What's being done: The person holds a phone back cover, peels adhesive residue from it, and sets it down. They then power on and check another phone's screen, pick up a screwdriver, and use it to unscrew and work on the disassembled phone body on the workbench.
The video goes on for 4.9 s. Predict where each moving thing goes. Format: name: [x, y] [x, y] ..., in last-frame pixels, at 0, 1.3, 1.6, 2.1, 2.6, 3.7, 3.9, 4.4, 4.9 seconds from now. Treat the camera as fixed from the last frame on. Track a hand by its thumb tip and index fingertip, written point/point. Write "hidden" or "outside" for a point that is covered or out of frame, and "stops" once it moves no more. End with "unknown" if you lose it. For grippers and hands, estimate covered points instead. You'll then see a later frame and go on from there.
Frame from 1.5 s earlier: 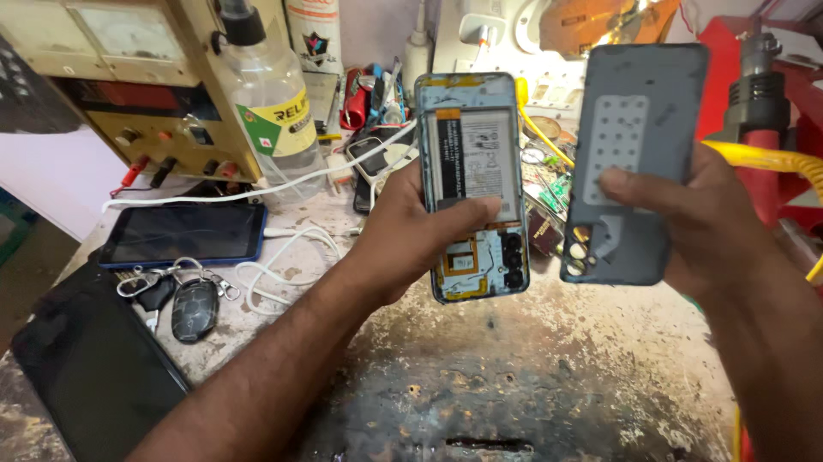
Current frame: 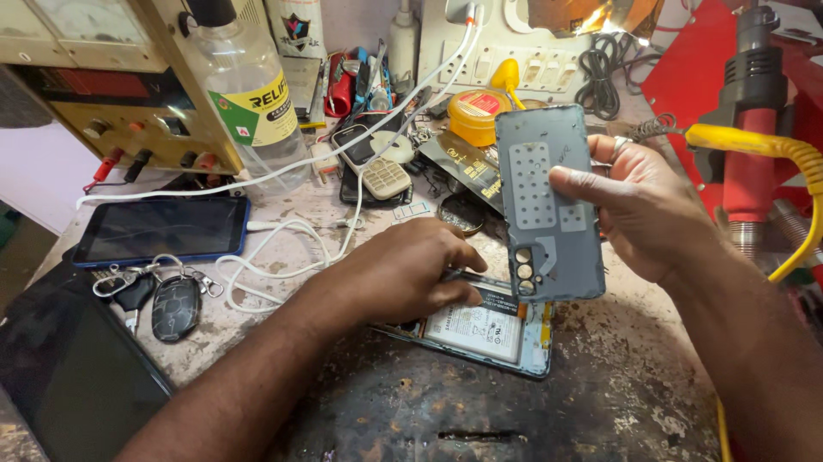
gray phone back cover: [550, 203] [507, 186] [511, 180] [518, 173] [531, 174] [526, 169] [540, 159] [525, 168] [527, 165]
left hand: [473, 302]/[477, 275] [438, 190]/[435, 185] [437, 183]/[435, 176] [442, 174]/[438, 160] [415, 137]/[400, 123] [434, 187]/[431, 169] [401, 156]/[388, 163] [450, 201]/[447, 199] [467, 190]/[467, 208]
right hand: [561, 174]/[552, 157] [497, 221]/[497, 200] [497, 216]/[501, 198] [501, 211]/[509, 195] [530, 205]/[538, 182] [513, 212]/[521, 189] [534, 192]/[531, 178] [523, 199]/[520, 186] [528, 194]/[520, 179]

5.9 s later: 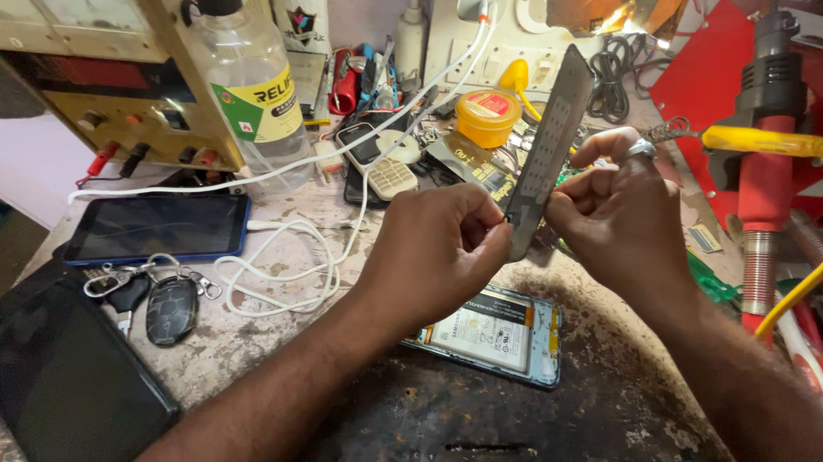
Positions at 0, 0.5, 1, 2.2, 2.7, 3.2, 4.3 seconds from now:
gray phone back cover: [549, 151] [479, 104] [518, 133] [567, 148] [589, 136] [593, 190] [594, 173]
left hand: [510, 234]/[495, 237] [436, 157]/[430, 165] [465, 182]/[473, 185] [432, 177]/[410, 198] [465, 192]/[472, 209] [452, 212]/[446, 222] [457, 196]/[458, 208]
right hand: [554, 201]/[584, 168] [520, 246]/[540, 263] [550, 193]/[522, 182] [537, 194]/[523, 190] [519, 205]/[502, 201] [479, 256]/[475, 255] [503, 231]/[488, 222]

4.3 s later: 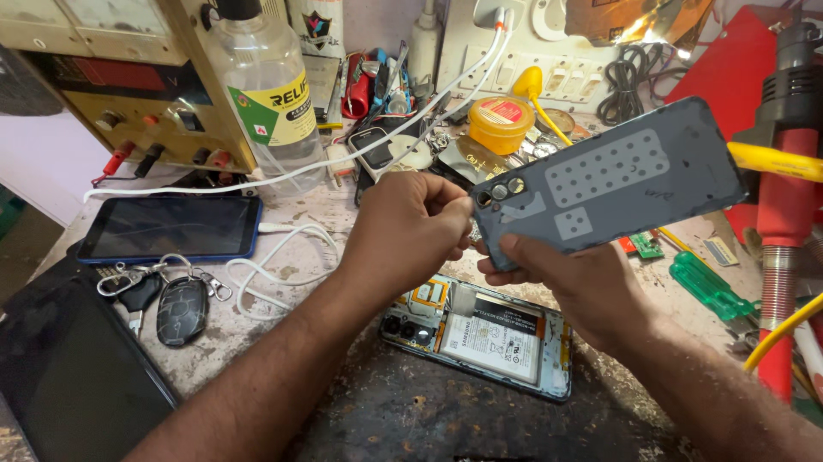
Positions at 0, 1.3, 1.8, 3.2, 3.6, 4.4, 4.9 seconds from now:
gray phone back cover: [607, 182] [582, 186] [576, 187] [572, 186] [578, 190] [576, 193] [566, 188]
left hand: [468, 202]/[467, 214] [461, 225]/[474, 201] [477, 218]/[469, 217] [477, 202]/[477, 214] [477, 215]/[476, 214] [476, 217]/[475, 218] [472, 212]/[464, 210]
right hand: [513, 238]/[498, 229] [524, 245]/[516, 250] [522, 241]/[514, 254] [532, 240]/[520, 244] [515, 256]/[507, 252] [513, 261]/[510, 256] [510, 251]/[507, 256]

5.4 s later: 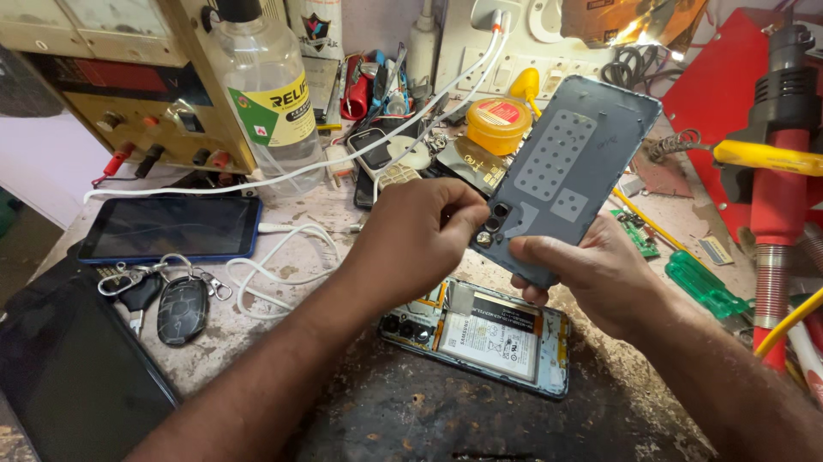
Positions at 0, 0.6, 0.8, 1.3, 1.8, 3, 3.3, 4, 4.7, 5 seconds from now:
gray phone back cover: [566, 178] [566, 183] [535, 202] [567, 179] [565, 185] [526, 176] [532, 183] [534, 190] [537, 197] [538, 196]
left hand: [477, 218]/[477, 219] [466, 222]/[470, 198] [425, 172]/[428, 167] [456, 201]/[451, 188] [482, 221]/[474, 225] [486, 198]/[483, 207] [476, 202]/[486, 210] [471, 205]/[473, 205] [418, 168]/[406, 188] [468, 203]/[454, 187]
right hand: [521, 244]/[512, 247] [514, 240]/[507, 244] [509, 281]/[501, 270] [536, 243]/[529, 238] [519, 261]/[512, 253] [543, 226]/[512, 203] [521, 237]/[503, 218] [507, 260]/[496, 237] [525, 246]/[511, 229] [530, 234]/[512, 221]

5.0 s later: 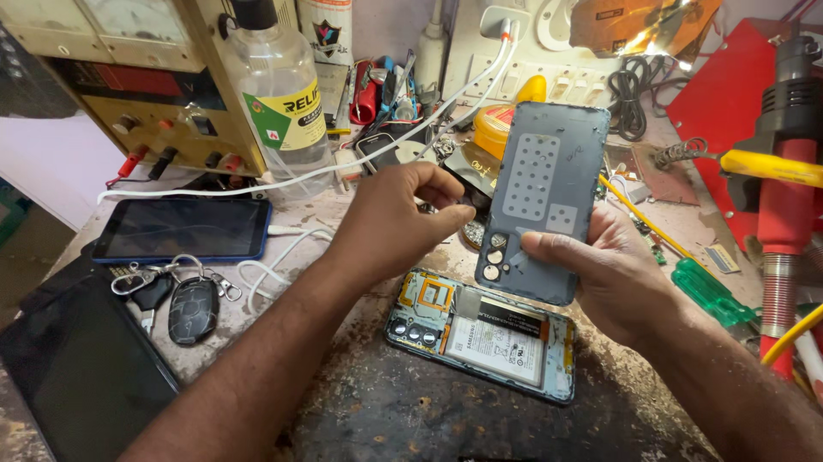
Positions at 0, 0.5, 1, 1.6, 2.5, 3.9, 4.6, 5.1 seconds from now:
gray phone back cover: [544, 201] [541, 201] [558, 182] [548, 186] [525, 200] [511, 210] [495, 221] [518, 202]
left hand: [474, 207]/[460, 192] [474, 221]/[475, 226] [413, 151]/[410, 171] [479, 212]/[477, 214] [473, 172]/[482, 177] [431, 147]/[425, 172] [438, 164]/[434, 159] [394, 144]/[404, 158]
right hand: [536, 240]/[518, 226] [519, 250]/[506, 234] [541, 231]/[535, 207] [519, 245]/[514, 227] [515, 259]/[500, 236] [519, 266]/[506, 248] [499, 287]/[497, 262] [550, 247]/[533, 212]

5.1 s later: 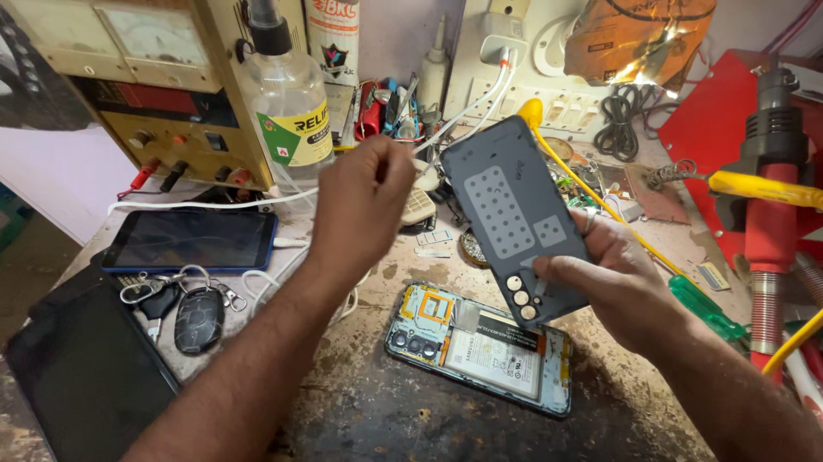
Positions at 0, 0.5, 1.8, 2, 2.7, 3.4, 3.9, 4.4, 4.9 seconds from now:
gray phone back cover: [516, 218] [508, 220] [504, 252] [506, 252] [506, 242] [518, 203] [519, 196] [509, 205] [525, 198]
left hand: [397, 161]/[406, 175] [422, 172]/[423, 166] [424, 190]/[427, 175] [423, 185]/[428, 166] [372, 119]/[369, 128] [481, 200]/[481, 216] [464, 199]/[475, 205] [457, 204]/[459, 213] [439, 179]/[427, 187]
right hand: [547, 263]/[530, 228] [532, 269]/[523, 240] [525, 300]/[535, 261] [520, 297]/[524, 254] [551, 284]/[538, 254] [550, 255]/[539, 228] [529, 262]/[526, 225] [513, 274]/[525, 258] [536, 261]/[528, 227]

